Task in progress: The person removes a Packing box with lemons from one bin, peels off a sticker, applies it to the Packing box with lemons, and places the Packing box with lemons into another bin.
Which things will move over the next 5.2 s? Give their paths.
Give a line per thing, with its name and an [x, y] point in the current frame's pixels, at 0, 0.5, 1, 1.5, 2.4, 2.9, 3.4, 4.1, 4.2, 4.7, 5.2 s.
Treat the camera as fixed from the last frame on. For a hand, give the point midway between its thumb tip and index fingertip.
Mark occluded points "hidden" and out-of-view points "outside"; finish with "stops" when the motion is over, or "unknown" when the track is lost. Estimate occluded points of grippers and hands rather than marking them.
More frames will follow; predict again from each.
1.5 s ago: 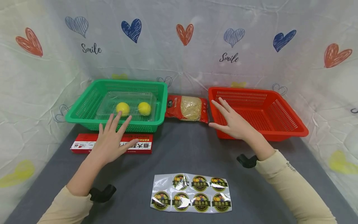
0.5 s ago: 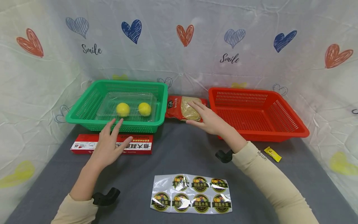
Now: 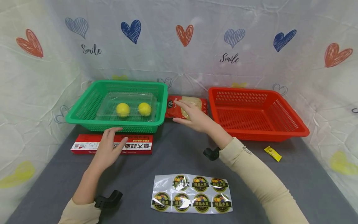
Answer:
left hand: [123, 134] [119, 129] [115, 123] [111, 123] stops

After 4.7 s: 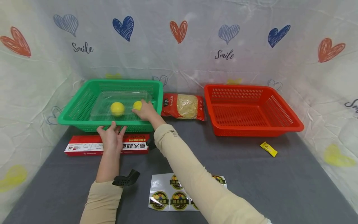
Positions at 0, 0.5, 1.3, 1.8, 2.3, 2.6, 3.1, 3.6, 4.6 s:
clear plastic box with two lemons: [121, 106] [121, 106] [120, 105] [120, 104] [119, 101] [121, 99] [122, 96] [128, 95] [157, 103]
right hand: [136, 104] [137, 102] [139, 102] [139, 101] [141, 98] [144, 96] [148, 93] [158, 91] [190, 100]

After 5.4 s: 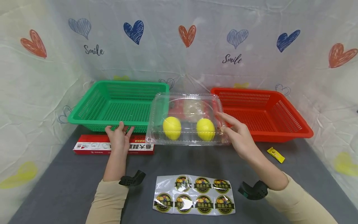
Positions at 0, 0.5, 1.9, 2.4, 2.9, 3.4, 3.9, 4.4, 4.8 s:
clear plastic box with two lemons: [188, 119] [193, 130] [193, 154] [191, 152] [190, 149] [190, 146] stops
right hand: [217, 120] [225, 132] [225, 155] [220, 155] [218, 153] [217, 150] [216, 148] stops

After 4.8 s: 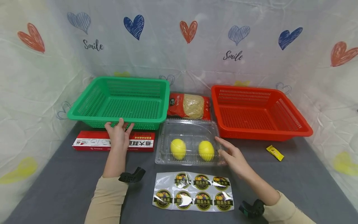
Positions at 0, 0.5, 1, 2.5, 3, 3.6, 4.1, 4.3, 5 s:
left hand: [116, 119] [116, 119] [116, 119] [138, 143] [143, 153] [151, 166] [154, 171] [156, 173] [161, 177]
right hand: [215, 145] [215, 146] [216, 145] [217, 155] [212, 161] [202, 172] [194, 179] [192, 180] [185, 181]

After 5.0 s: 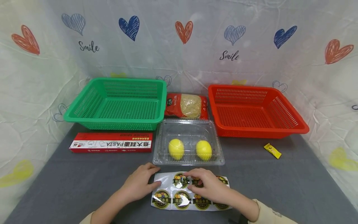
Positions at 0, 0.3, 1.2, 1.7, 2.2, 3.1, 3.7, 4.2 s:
round black and gold sticker: [180, 180] [180, 180] [180, 180] [180, 182] [180, 182] [179, 184] [186, 182] [189, 180]
left hand: [159, 177] [164, 179] [168, 184] [168, 185] [168, 185] [168, 185] [167, 182] [168, 179]
right hand: [183, 181] [182, 180] [179, 179] [178, 180] [178, 180] [180, 183] [187, 181] [191, 178]

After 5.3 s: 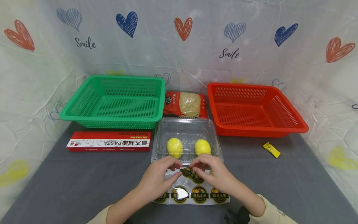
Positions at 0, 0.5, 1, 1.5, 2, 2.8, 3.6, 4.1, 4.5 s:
round black and gold sticker: [189, 173] [189, 168] [189, 158] [189, 148] [188, 138] [187, 134] [187, 136] stops
left hand: [180, 172] [181, 168] [180, 158] [180, 149] [179, 138] [180, 134] [179, 136] stops
right hand: [190, 169] [192, 165] [195, 160] [195, 151] [194, 140] [193, 135] [191, 135] stops

